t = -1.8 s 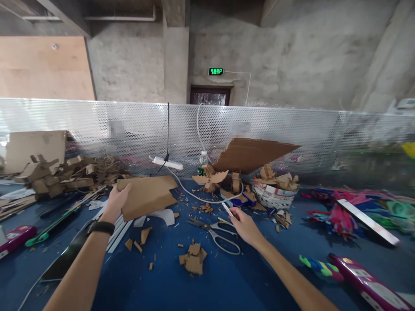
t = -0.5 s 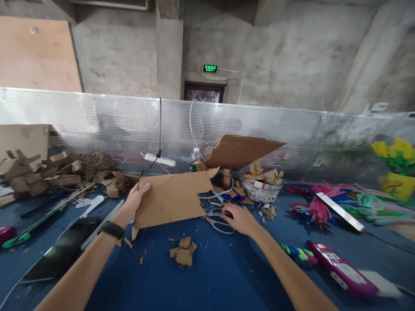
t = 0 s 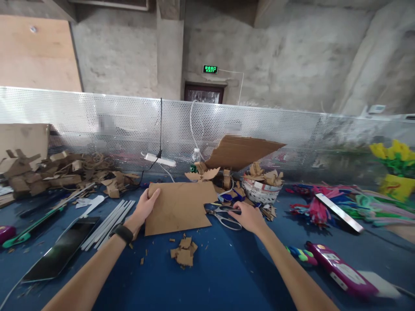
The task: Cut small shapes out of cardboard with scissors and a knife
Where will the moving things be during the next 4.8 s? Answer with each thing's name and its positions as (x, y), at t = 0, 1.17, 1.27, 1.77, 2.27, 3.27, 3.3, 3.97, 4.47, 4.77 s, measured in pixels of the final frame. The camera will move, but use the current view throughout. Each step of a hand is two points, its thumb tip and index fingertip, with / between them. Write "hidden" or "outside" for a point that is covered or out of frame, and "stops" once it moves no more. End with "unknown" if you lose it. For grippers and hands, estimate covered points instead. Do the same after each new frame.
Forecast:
notched brown cardboard sheet: (178, 206) (219, 194) (218, 195) (215, 203) stops
slim silver utility knife: (235, 210) (239, 200) (232, 201) (215, 225) (190, 245) (190, 242) (190, 242) (199, 230) (198, 239) (199, 236)
white-handled scissors: (222, 215) (236, 223) stops
bunch of small cardboard pieces: (184, 252) (185, 251) (182, 247) (182, 244) (172, 228) (170, 214) (170, 214) (185, 227) (188, 227) (192, 227)
left hand: (162, 189)/(159, 190) (187, 273)/(196, 247) (188, 265)/(195, 246) (184, 232)/(184, 225) (175, 237)/(180, 226) (184, 215)/(176, 214) (183, 213)/(177, 214) (189, 218)/(182, 223) (195, 222)/(188, 224) (191, 216)/(189, 224)
right hand: (229, 211)/(233, 211) (226, 196)/(221, 204) (220, 200)/(219, 211) (205, 227)/(222, 244) (183, 258)/(179, 244) (187, 262)/(184, 244) (187, 263)/(185, 244) (193, 234)/(191, 226) (189, 235)/(193, 228) (190, 231)/(195, 227)

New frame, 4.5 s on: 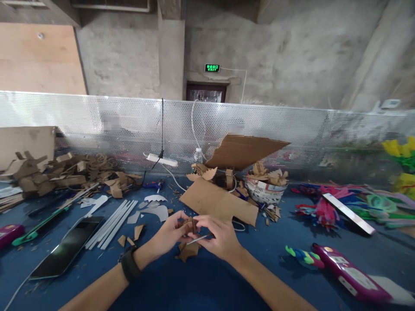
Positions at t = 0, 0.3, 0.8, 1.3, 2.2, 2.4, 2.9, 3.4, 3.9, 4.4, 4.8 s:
slim silver utility knife: (200, 239) (201, 236) (200, 235) (204, 238) (200, 250) (197, 253) (206, 226) (215, 222) (211, 223) (204, 230) (203, 228)
bunch of small cardboard pieces: (190, 227) (193, 228) (195, 226) (190, 227) (173, 212) (172, 218) (181, 226) (186, 227) (190, 227) (190, 236) (189, 234)
left hand: (196, 223)/(189, 225) (193, 216)/(190, 224) (195, 225)/(188, 227) (191, 219)/(192, 228) (178, 216)/(177, 205) (176, 230)/(180, 214) (179, 236)/(187, 220) (180, 229)/(191, 222) (181, 228)/(190, 221) (184, 238)/(197, 230) (186, 235)/(192, 232)
right hand: (190, 235)/(195, 228) (191, 232)/(197, 227) (193, 229)/(197, 225) (192, 231)/(190, 227) (191, 267)/(184, 242) (193, 256)/(183, 249) (193, 225)/(197, 234) (199, 228)/(195, 227) (194, 227)/(196, 221) (190, 232)/(185, 228) (190, 229)/(190, 225)

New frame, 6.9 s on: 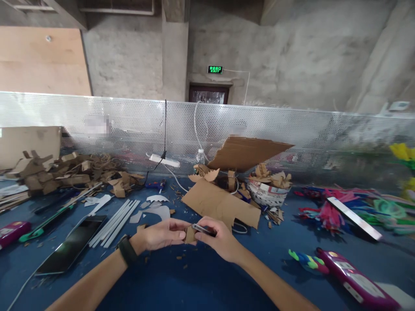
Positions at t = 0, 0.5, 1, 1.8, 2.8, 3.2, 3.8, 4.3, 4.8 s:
notched brown cardboard sheet: (219, 206) (219, 206) (219, 206) (216, 205) (189, 264) (178, 256) stops
slim silver utility knife: (204, 230) (206, 229) (207, 224) (246, 208) (226, 212) (214, 226) (206, 226) (204, 232) (207, 233)
bunch of small cardboard pieces: (191, 234) (189, 230) (176, 214) (146, 211) stops
left hand: (186, 236)/(196, 230) (190, 222)/(189, 227) (178, 214)/(178, 213) (150, 214)/(148, 209) (179, 222)/(173, 226) (164, 213)/(157, 225) (189, 252)/(191, 222) (185, 248)/(183, 221) (185, 222)/(173, 228)
right hand: (193, 234)/(195, 236) (195, 231)/(198, 231) (198, 224)/(197, 222) (239, 205)/(247, 208) (221, 211)/(221, 215) (215, 225)/(209, 232) (211, 227)/(207, 232) (207, 232)/(215, 246) (207, 231)/(223, 244)

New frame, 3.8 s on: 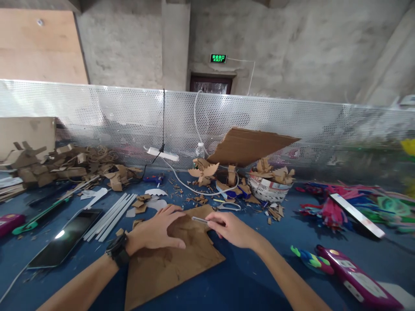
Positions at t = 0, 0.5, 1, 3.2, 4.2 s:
notched brown cardboard sheet: (172, 254) (172, 256) (175, 255) (178, 266) (179, 266)
slim silver utility knife: (204, 221) (202, 228) (205, 228) (200, 239) (210, 237)
left hand: (186, 248)/(189, 216) (182, 243)/(180, 216) (183, 218)/(171, 222) (181, 219)/(168, 228) (183, 219)/(170, 230)
right hand: (209, 223)/(205, 227) (205, 228)/(213, 241) (205, 227)/(221, 240) (211, 238)/(196, 239) (223, 230)/(207, 236)

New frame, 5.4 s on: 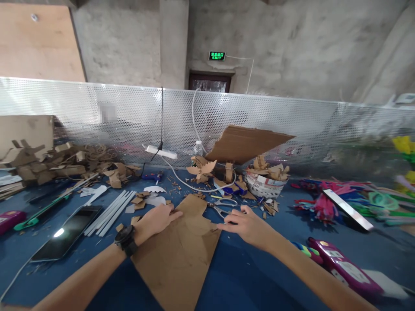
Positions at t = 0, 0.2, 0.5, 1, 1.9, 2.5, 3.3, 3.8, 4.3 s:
slim silver utility knife: (220, 228) (221, 228) (228, 225) (235, 225) (195, 227) (193, 225) (194, 227) (198, 230) (203, 231)
right hand: (238, 222)/(217, 226) (239, 221)/(218, 226) (245, 220)/(224, 225) (246, 223)/(229, 225) (202, 226)/(191, 226) (201, 227)/(188, 224) (204, 231)/(192, 229) (210, 232)/(197, 232) (216, 229)/(201, 233)

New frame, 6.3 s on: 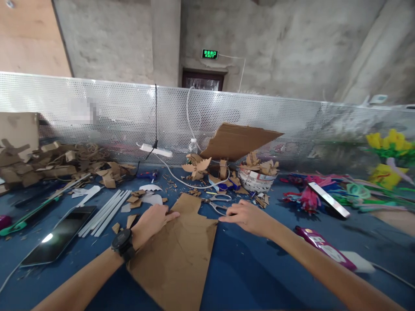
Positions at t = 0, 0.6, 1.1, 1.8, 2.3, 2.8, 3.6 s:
notched brown cardboard sheet: (176, 252) (177, 246) (181, 235) (170, 246) (168, 249) stops
slim silver utility knife: (224, 219) (231, 218) (230, 207) (218, 221) (199, 225) stops
left hand: (178, 212)/(166, 221) (178, 205)/(164, 218) (174, 193)/(163, 204) (172, 203)/(172, 204) (169, 207)/(167, 206) unknown
right hand: (233, 214)/(220, 221) (231, 216)/(222, 212) (223, 206)/(220, 209) (214, 218)/(213, 227) (202, 224)/(192, 224) (201, 224)/(190, 223) (203, 224)/(194, 226)

